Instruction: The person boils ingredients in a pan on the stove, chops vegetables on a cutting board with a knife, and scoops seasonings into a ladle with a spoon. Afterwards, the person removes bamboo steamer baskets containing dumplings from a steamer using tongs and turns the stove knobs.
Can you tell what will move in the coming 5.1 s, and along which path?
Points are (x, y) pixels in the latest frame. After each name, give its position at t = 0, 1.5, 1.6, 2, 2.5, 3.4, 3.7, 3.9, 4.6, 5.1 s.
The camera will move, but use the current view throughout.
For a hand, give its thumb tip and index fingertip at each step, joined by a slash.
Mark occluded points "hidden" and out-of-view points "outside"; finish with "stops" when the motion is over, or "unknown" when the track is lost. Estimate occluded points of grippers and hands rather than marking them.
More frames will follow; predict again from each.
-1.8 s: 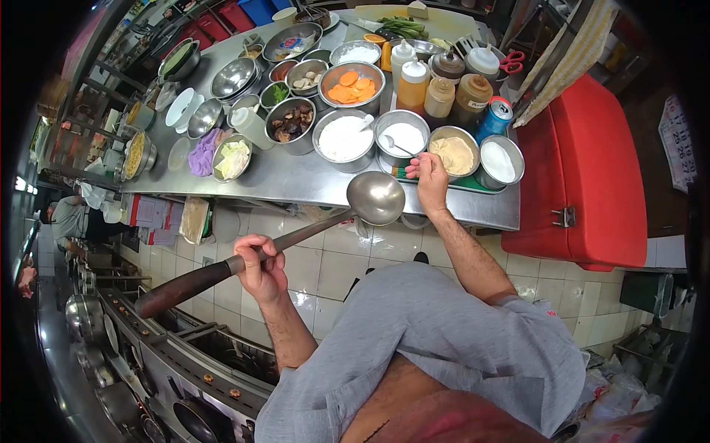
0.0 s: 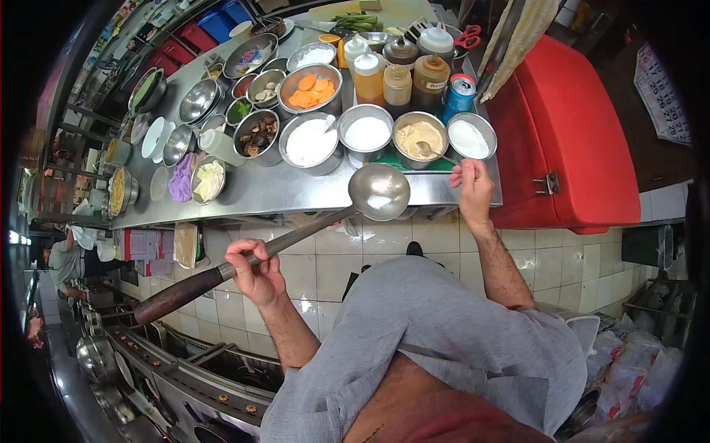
long steel ladle with wooden handle: (297, 235) hidden hidden hidden (308, 232) (332, 223) (335, 222) (338, 222) (343, 217) (302, 246)
small metal spoon: (438, 155) (434, 170) (439, 156) (434, 149) (436, 151) (478, 148) (479, 148) (480, 145) (501, 148) (496, 159)
right hand: (467, 162)/(460, 163) (483, 167)/(472, 167) (477, 170)/(467, 169) (463, 152)/(455, 153) (469, 150)/(461, 153) (500, 163)/(493, 163) (507, 160)/(497, 159) (512, 157)/(502, 157) (529, 168)/(521, 167) (521, 125)/(531, 112)

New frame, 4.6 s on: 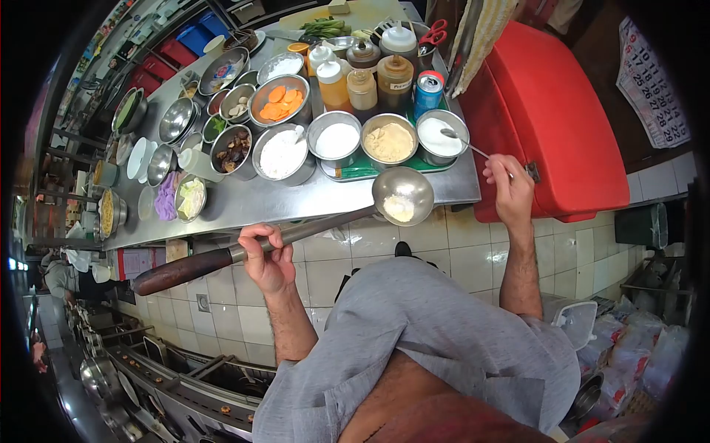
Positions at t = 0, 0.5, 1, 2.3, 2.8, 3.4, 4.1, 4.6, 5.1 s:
long steel ladle with wooden handle: (307, 229) (252, 268) outside outside outside outside outside stops
left hand: (235, 241)/(264, 231) (202, 293)/(224, 277) (210, 397)/(213, 379) outside unknown
right hand: (498, 162)/(490, 161) (488, 117)/(498, 103) (279, 213)/(273, 217) outside unknown

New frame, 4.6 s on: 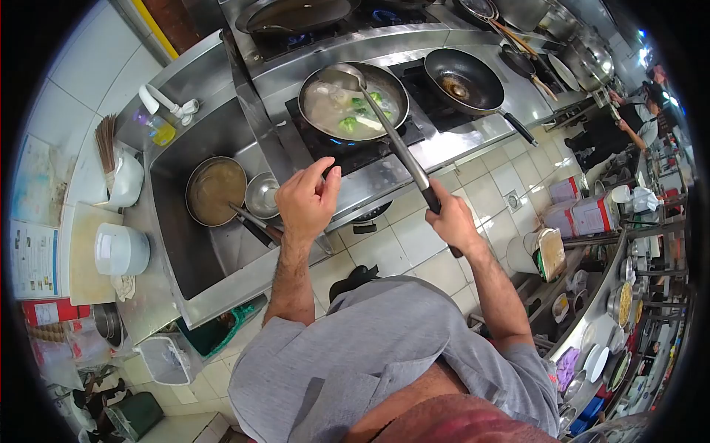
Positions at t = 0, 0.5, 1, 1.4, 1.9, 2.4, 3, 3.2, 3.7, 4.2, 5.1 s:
long steel ladle with wooden handle: (390, 133) (393, 138) (419, 142) (431, 152) stops
purple cloth: (567, 367) (567, 367) (567, 367) (567, 367) (567, 368) (558, 365) (572, 352) stops
left hand: (337, 170)/(330, 160) (337, 169)/(330, 160) (342, 164)/(332, 154) (511, 207)/(504, 159) (578, 321)/(585, 311) (592, 339)/(588, 338) (600, 344)/(601, 348) (637, 350)/(639, 352) (661, 358)/(664, 360) unknown
right hand: (432, 213)/(433, 183) (435, 211)/(433, 180) (447, 191)/(441, 168) (564, 259)/(577, 255) (567, 361)/(574, 364) (567, 361)/(570, 360) (637, 375)/(639, 375) unknown

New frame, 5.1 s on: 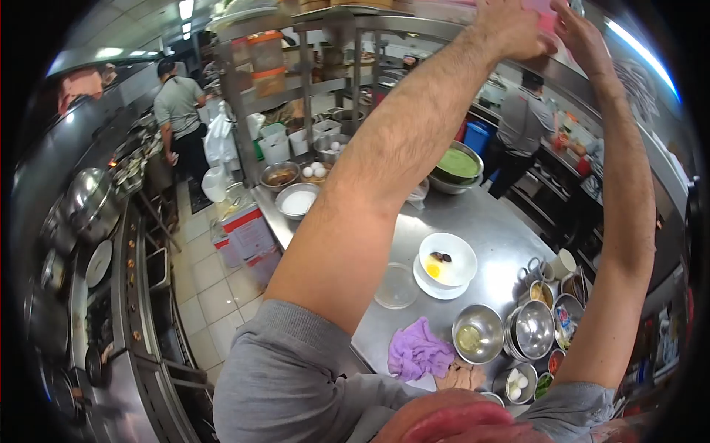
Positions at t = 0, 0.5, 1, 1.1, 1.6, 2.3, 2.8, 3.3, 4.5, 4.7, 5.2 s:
purple cloth: (419, 351) (419, 351) (419, 351) (419, 351) (419, 351) (417, 359) (407, 388) (421, 415) outside stops
clear plastic container with pink lid: (532, 13) (481, 1) (465, 5) (467, 3) (467, 12) (467, 12) (467, 12) (467, 12) hidden hidden hidden
left hand: (554, 48)/(529, 12) (557, 54)/(531, 27) (393, 355)/(389, 314) (329, 389)/(317, 373) outside/(276, 437) outside (391, 406)/(403, 397) (409, 418)/(415, 412) outside outside unknown
right hand: (556, 20)/(552, 5) (559, 19)/outside (551, 24)/(539, 3) (554, 28)/(543, 6) (394, 360)/(400, 349) (409, 399)/(426, 377) (418, 411)/(421, 401) (432, 427)/(437, 424) outside unknown

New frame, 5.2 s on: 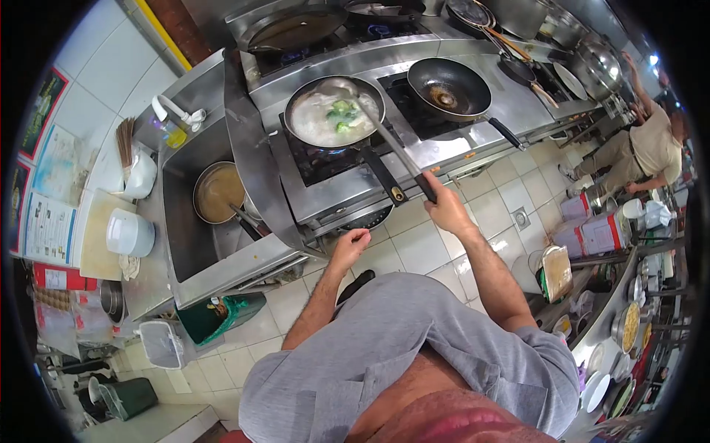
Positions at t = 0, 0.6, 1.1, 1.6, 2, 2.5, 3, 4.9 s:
long steel ladle with wooden handle: (388, 137) (371, 149) (368, 155) (377, 142) (389, 167) (403, 150) (373, 139) hidden
left hand: (369, 235)/(369, 232) (381, 222)/(382, 220) (373, 222)/(375, 221) (372, 225)/(373, 222) (378, 222)/(377, 217) (376, 175)/(396, 182) (381, 189)/(380, 193) (504, 287)/(501, 280)
right hand: (430, 203)/(427, 173) (401, 205)/(400, 178) (417, 225)/(414, 192) (415, 197)/(414, 166) (424, 227)/(418, 200) (431, 202)/(430, 169) (414, 200)/(412, 172) unknown

